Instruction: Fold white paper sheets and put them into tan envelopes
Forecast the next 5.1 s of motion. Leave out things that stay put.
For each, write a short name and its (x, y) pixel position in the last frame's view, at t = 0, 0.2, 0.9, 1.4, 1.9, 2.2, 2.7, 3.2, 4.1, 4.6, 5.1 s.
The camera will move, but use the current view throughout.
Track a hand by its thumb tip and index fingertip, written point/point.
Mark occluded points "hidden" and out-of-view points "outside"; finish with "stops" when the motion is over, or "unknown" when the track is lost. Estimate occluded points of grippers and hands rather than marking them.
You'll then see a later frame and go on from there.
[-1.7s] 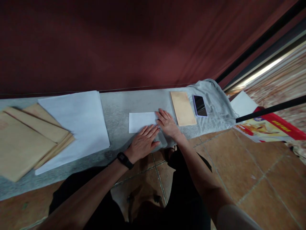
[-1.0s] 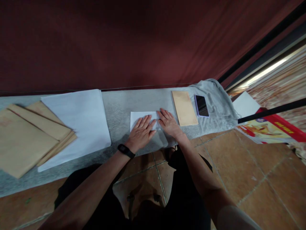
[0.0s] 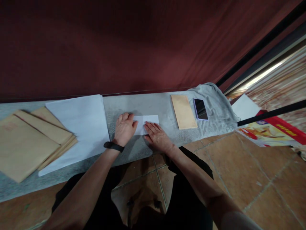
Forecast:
folded white paper sheet: (144, 125) (144, 126) (154, 113) (142, 127) (141, 125) (142, 125) (144, 127) (143, 128) (146, 131) stops
tan envelope: (25, 146) (25, 146) (25, 146) (25, 146) (25, 146) (25, 146) (25, 146) (25, 146) hidden hidden (131, 115)
left hand: (136, 122)/(134, 117) (136, 123)/(134, 119) (138, 116)/(137, 110) (134, 125)/(134, 112) (147, 133)/(148, 121) (143, 132)/(143, 120) (141, 131)/(134, 120) (139, 134)/(135, 121) unknown
right hand: (145, 137)/(144, 127) (144, 138)/(142, 126) (162, 115)/(156, 112) (158, 126)/(158, 120) (148, 128)/(146, 120) (142, 130)/(143, 120) unknown

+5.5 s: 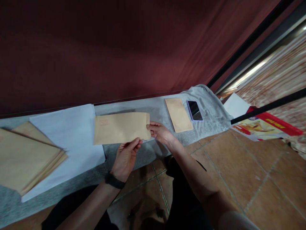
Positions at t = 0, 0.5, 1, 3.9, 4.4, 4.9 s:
folded white paper sheet: (145, 141) (145, 141) (145, 141) (145, 141) (145, 141) (140, 135)
tan envelope: (122, 128) (125, 129) (127, 130) (141, 144) (112, 132) (109, 133)
left hand: (141, 140)/(137, 140) (153, 149)/(151, 151) (141, 142)/(136, 119) (136, 151)/(147, 134) (120, 140)/(118, 118) (117, 139)/(112, 118)

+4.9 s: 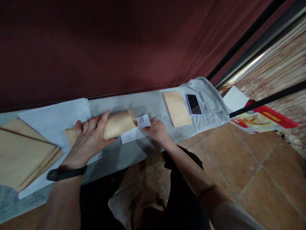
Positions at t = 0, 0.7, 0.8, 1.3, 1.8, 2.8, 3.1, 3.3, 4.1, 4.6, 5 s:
folded white paper sheet: (136, 130) (153, 108) (150, 116) (153, 121) (149, 121) (149, 117) (149, 117) hidden hidden hidden (143, 119)
tan envelope: (105, 128) (108, 127) (108, 127) (110, 128) (116, 127) (122, 126) (122, 127) (121, 127) (120, 128) (118, 126) (119, 126)
left hand: (114, 134)/(107, 112) (119, 135)/(108, 111) (119, 135)/(108, 111) (121, 135)/(113, 111) (126, 137)/(121, 112) (131, 137)/(126, 112) (130, 138)/(127, 113) (130, 138)/(127, 113) (129, 139)/(125, 113) (125, 138)/(117, 110) (126, 137)/(117, 110)
right hand: (144, 128)/(151, 123) (162, 112)/(163, 114) (160, 116)/(162, 119) (163, 122)/(164, 125) (156, 120)/(158, 125) (148, 121)/(147, 125) (146, 123)/(146, 127) (144, 124)/(143, 127) (143, 128)/(140, 130) (141, 125)/(140, 127) (143, 124)/(143, 126)

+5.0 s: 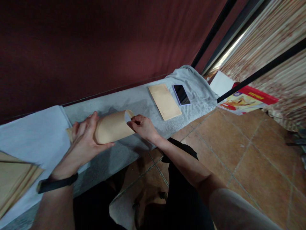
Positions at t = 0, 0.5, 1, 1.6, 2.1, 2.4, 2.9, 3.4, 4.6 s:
folded white paper sheet: (128, 118) (130, 116) (137, 115) hidden hidden hidden hidden hidden hidden
tan envelope: (102, 130) (100, 127) (104, 109) (104, 120) (109, 123) stops
left hand: (113, 141)/(96, 113) (111, 138)/(96, 114) (110, 126)/(106, 122) (107, 136)/(104, 131) (103, 132)/(94, 127) (118, 115)/(119, 105) (121, 121)/(123, 110) (127, 143)/(129, 132) (115, 119)/(113, 109)
right hand: (129, 123)/(130, 126) (131, 123)/(132, 115) (130, 124)/(130, 121) (135, 121)/(133, 119) (123, 136)/(117, 126) (123, 136)/(117, 126) (127, 124)/(123, 124) (121, 124)/(115, 121) (123, 142)/(115, 133)

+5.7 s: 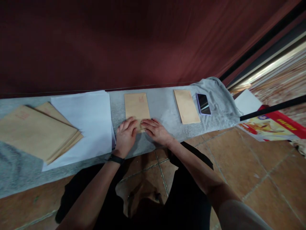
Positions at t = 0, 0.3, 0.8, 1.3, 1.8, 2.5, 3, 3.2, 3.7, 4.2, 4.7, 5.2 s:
tan envelope: (137, 113) (138, 113) (137, 113) (137, 113) (137, 113) (137, 111) (142, 100) (136, 109) (139, 115) (136, 117) stops
left hand: (135, 129)/(138, 122) (136, 129)/(138, 119) (150, 119)/(150, 110) (138, 123)/(136, 114) (135, 130)/(130, 117) (141, 128)/(130, 112) (145, 121)/(144, 119) (145, 125)/(144, 122) (139, 130)/(134, 119) (134, 131)/(132, 122) (146, 125)/(144, 115) (143, 106)/(140, 98)
right hand: (146, 131)/(140, 126) (138, 145)/(136, 131) (139, 145)/(137, 134) (140, 144)/(137, 132) (143, 137)/(142, 125) (143, 132)/(144, 120) unknown

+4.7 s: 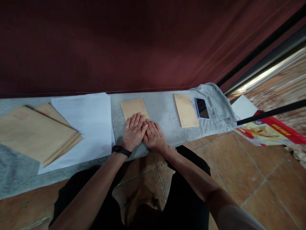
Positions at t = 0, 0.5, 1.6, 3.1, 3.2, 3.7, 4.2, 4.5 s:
left hand: (146, 128)/(145, 117) (144, 109)/(141, 101) (153, 146)/(153, 137) (153, 148)/(151, 136) (150, 145)/(149, 134) (144, 131)/(142, 121) (147, 126)/(145, 115) (150, 122)/(145, 111)
right hand: (145, 135)/(145, 124) (142, 136)/(144, 123) (143, 129)/(139, 122) (142, 112)/(142, 104) (143, 117)/(142, 108) (149, 140)/(146, 129) (146, 146)/(146, 134) (147, 147)/(145, 136)

